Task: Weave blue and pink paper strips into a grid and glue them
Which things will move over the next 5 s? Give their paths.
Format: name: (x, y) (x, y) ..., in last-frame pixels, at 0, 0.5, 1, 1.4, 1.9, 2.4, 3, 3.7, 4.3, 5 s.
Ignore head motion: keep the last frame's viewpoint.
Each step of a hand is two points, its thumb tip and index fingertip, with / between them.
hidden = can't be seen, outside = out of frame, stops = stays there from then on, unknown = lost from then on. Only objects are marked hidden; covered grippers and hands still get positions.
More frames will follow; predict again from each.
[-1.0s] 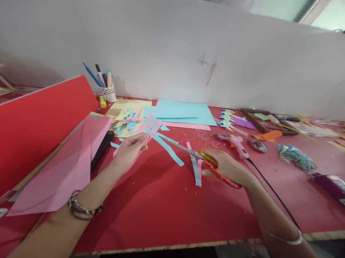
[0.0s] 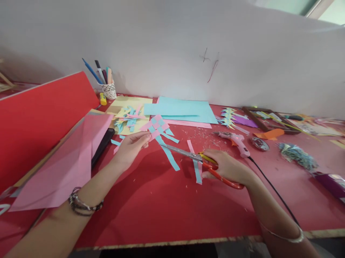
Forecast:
scissors with yellow and red handles: (204, 161) (204, 161) (204, 162) (204, 162) (205, 162) (207, 158) (197, 157) (196, 158) (195, 157) (201, 147)
woven pink and blue paper grid: (157, 126) (158, 127) (159, 127) (159, 127) (160, 128) (152, 124) (156, 126) (167, 140) (139, 117) (134, 114)
left hand: (150, 137)/(148, 142) (151, 137)/(146, 145) (152, 138)/(150, 145) (152, 139)/(149, 147) (152, 139)/(148, 148) (150, 135)/(148, 140) (157, 140)/(154, 139) (163, 148)/(162, 150) (129, 121)/(128, 121) (145, 164)/(148, 148)
right hand: (198, 174)/(211, 167) (198, 170)/(210, 168) (199, 170)/(211, 168) (199, 171)/(213, 168) (199, 171)/(215, 168) (201, 165)/(217, 165) (194, 163)/(202, 165) (194, 165)/(200, 165) (193, 163)/(201, 164) (197, 151)/(211, 157)

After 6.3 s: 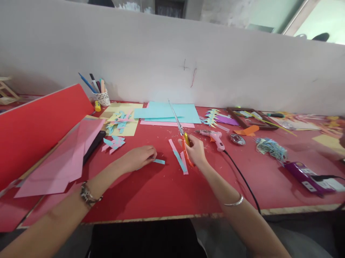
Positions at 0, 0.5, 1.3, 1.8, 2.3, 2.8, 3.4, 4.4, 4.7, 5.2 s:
scissors with yellow and red handles: (184, 138) (186, 137) (186, 137) (183, 138) (179, 144) (181, 140) (179, 141) (173, 140) (168, 136) (171, 137)
short blue paper strip: (180, 161) (182, 164) (178, 154) (137, 119) hidden hidden hidden hidden hidden hidden
short pink paper strip: (174, 149) (172, 145) (170, 162) (157, 150) (157, 150) (159, 154) hidden (124, 119) stops
left hand: (154, 158)/(153, 162) (179, 156)/(184, 157) (172, 158)/(171, 157) (136, 126)/(140, 128) (124, 110)/(126, 109) (164, 159)/(160, 148) (118, 115)/(112, 120) (81, 156)/(77, 149) (74, 162)/(76, 155) (63, 174)/(76, 163)
right hand: (179, 140)/(188, 146) (181, 138)/(191, 145) (182, 138)/(190, 145) (179, 141)/(188, 147) (175, 148)/(180, 150) (177, 144)/(185, 149) (175, 145)/(183, 149) (173, 145)/(175, 143) (169, 140)/(172, 137) (177, 147)/(178, 141)

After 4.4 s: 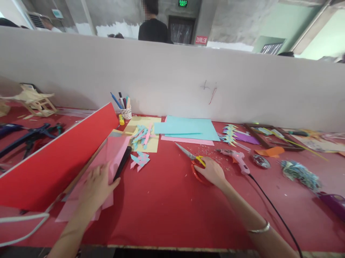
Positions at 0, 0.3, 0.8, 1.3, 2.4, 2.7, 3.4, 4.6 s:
scissors with yellow and red handles: (195, 159) (190, 155) (192, 156) stops
long pink paper strip: (109, 161) (109, 169) (111, 165) hidden (174, 201) stops
left hand: (114, 173)/(109, 164) (108, 178)/(108, 170) (98, 189)/(107, 177) unknown
right hand: (195, 164)/(196, 161) (191, 159)/(193, 156) (200, 167)/(199, 160) (194, 181)/(189, 172) (171, 210)/(167, 203) (170, 207)/(168, 204) (172, 203)/(174, 209) (173, 199)/(176, 202)

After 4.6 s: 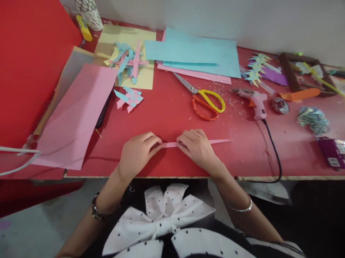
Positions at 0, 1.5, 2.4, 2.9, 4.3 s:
left hand: (165, 144)/(158, 146) (146, 142)/(144, 143) (148, 148)/(147, 148) (148, 144)/(140, 149) (169, 169)/(167, 148)
right hand: (175, 142)/(177, 144) (177, 140)/(178, 145) (161, 148)/(163, 151) (160, 144)/(164, 147) (193, 142)/(194, 146)

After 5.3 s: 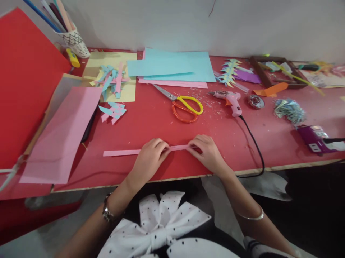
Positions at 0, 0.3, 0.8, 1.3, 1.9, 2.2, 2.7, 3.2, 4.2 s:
left hand: (169, 149)/(168, 151) (168, 148)/(166, 151) (160, 147)/(155, 151) (138, 148)/(134, 155) (197, 172)/(196, 148) (176, 173)/(178, 148) (154, 173)/(159, 149) (154, 173)/(159, 149) (140, 150)/(138, 153)
right hand: (185, 146)/(188, 150) (191, 144)/(193, 149) (191, 143)/(194, 148) (199, 141)/(201, 148) (199, 141)/(202, 147) (199, 141)/(202, 146) (191, 148)/(188, 138) (174, 168)/(175, 147) (176, 149)/(172, 147)

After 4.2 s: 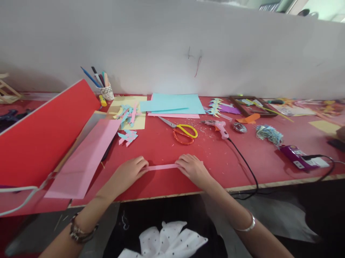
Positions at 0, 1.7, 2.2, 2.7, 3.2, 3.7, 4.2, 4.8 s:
long pink paper strip: (162, 167) (165, 162) (167, 157) (167, 156) (163, 166) (173, 159) (167, 159) (151, 161)
left hand: (148, 167)/(146, 170) (153, 164)/(142, 178) (162, 159)/(153, 170) (161, 160)/(154, 171) (159, 166)/(150, 182) (135, 146)/(138, 149) (164, 158)/(155, 170) (147, 160)/(138, 171)
right hand: (178, 166)/(174, 166) (171, 161)/(169, 155) unknown

